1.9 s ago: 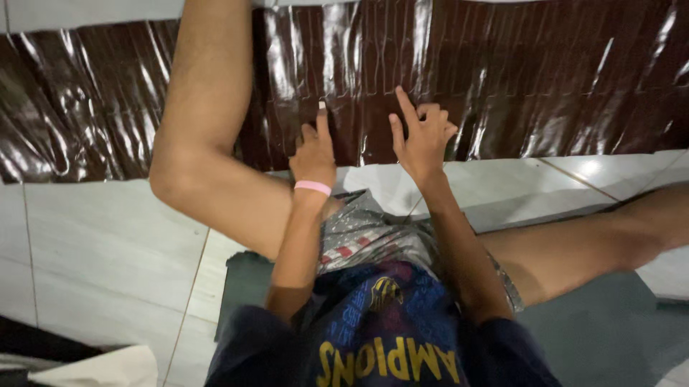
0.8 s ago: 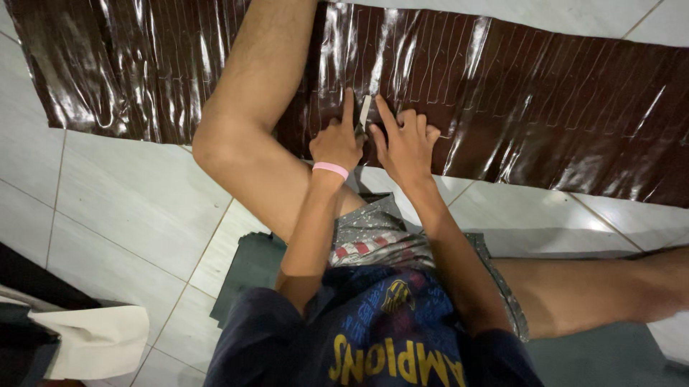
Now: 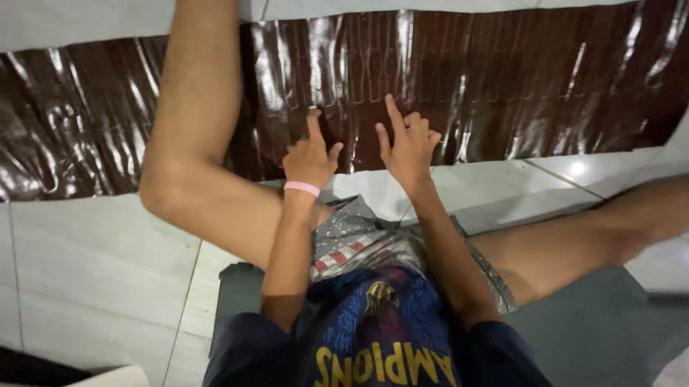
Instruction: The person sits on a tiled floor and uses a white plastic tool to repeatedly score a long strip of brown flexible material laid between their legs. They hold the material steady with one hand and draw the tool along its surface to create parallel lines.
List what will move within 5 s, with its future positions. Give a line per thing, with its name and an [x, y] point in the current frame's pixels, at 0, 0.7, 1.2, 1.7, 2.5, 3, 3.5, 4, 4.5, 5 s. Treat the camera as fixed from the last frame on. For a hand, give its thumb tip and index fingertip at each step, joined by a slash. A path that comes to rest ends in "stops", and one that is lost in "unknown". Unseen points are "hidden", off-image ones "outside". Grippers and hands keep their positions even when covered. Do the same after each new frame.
white flat plastic template tool: [313, 111] [313, 111] [313, 111] [313, 111] [313, 111] [313, 111] [313, 111] [311, 114] [320, 108] [331, 119]
thin marking pen: [439, 141] [495, 146] hidden hidden hidden hidden hidden [390, 123] [395, 116] [410, 125]
left hand: [339, 148]/[315, 113] [340, 147]/[315, 114] [345, 149]/[321, 117] [349, 152]/[323, 124] [345, 157]/[317, 130] [310, 158]/[284, 134] [242, 110]/[231, 103] [140, 181]/[127, 184] [300, 235]/[274, 224] [287, 227]/[265, 225]
right hand: [381, 128]/[392, 100] [441, 118]/[457, 95] [496, 117]/[518, 100] [556, 110]/[573, 99] [609, 105]/[623, 96] [610, 112]/[644, 111] [509, 121]/[531, 107] [325, 142]/[327, 107] [338, 143]/[343, 102] [347, 144]/[349, 111]

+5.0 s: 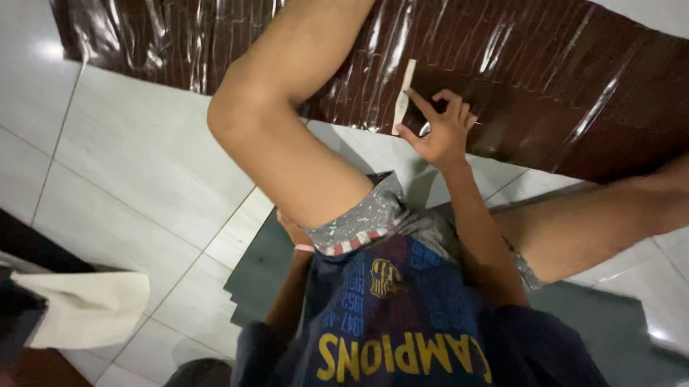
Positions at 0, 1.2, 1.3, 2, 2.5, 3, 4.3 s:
white flat plastic template tool: [404, 98] [425, 88] [425, 89] [425, 89] [423, 89] [413, 67] [425, 85]
thin marking pen: [474, 123] [489, 115] [490, 117] [489, 118] [487, 117] hidden hidden
left hand: [306, 197]/[284, 190] [404, 119]/[419, 69] [404, 119]/[420, 69] [400, 118]/[419, 69] [397, 117]/[413, 71] [410, 110]/[423, 76] [396, 112]/[422, 66]
right hand: [397, 125]/[411, 89] [406, 122]/[427, 84] [405, 122]/[428, 84] [406, 122]/[426, 84] [404, 123]/[425, 87] [415, 115]/[410, 103] [455, 117]/[445, 100]

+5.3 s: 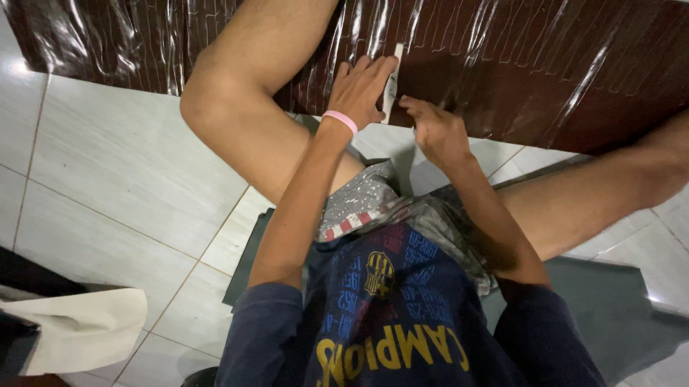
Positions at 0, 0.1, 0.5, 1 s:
thin marking pen: [402, 102] [403, 98] [402, 83] [433, 92]
right hand: [418, 112]/[408, 99] [418, 109]/[409, 98] [417, 92]/[412, 82] [448, 103]/[443, 95]

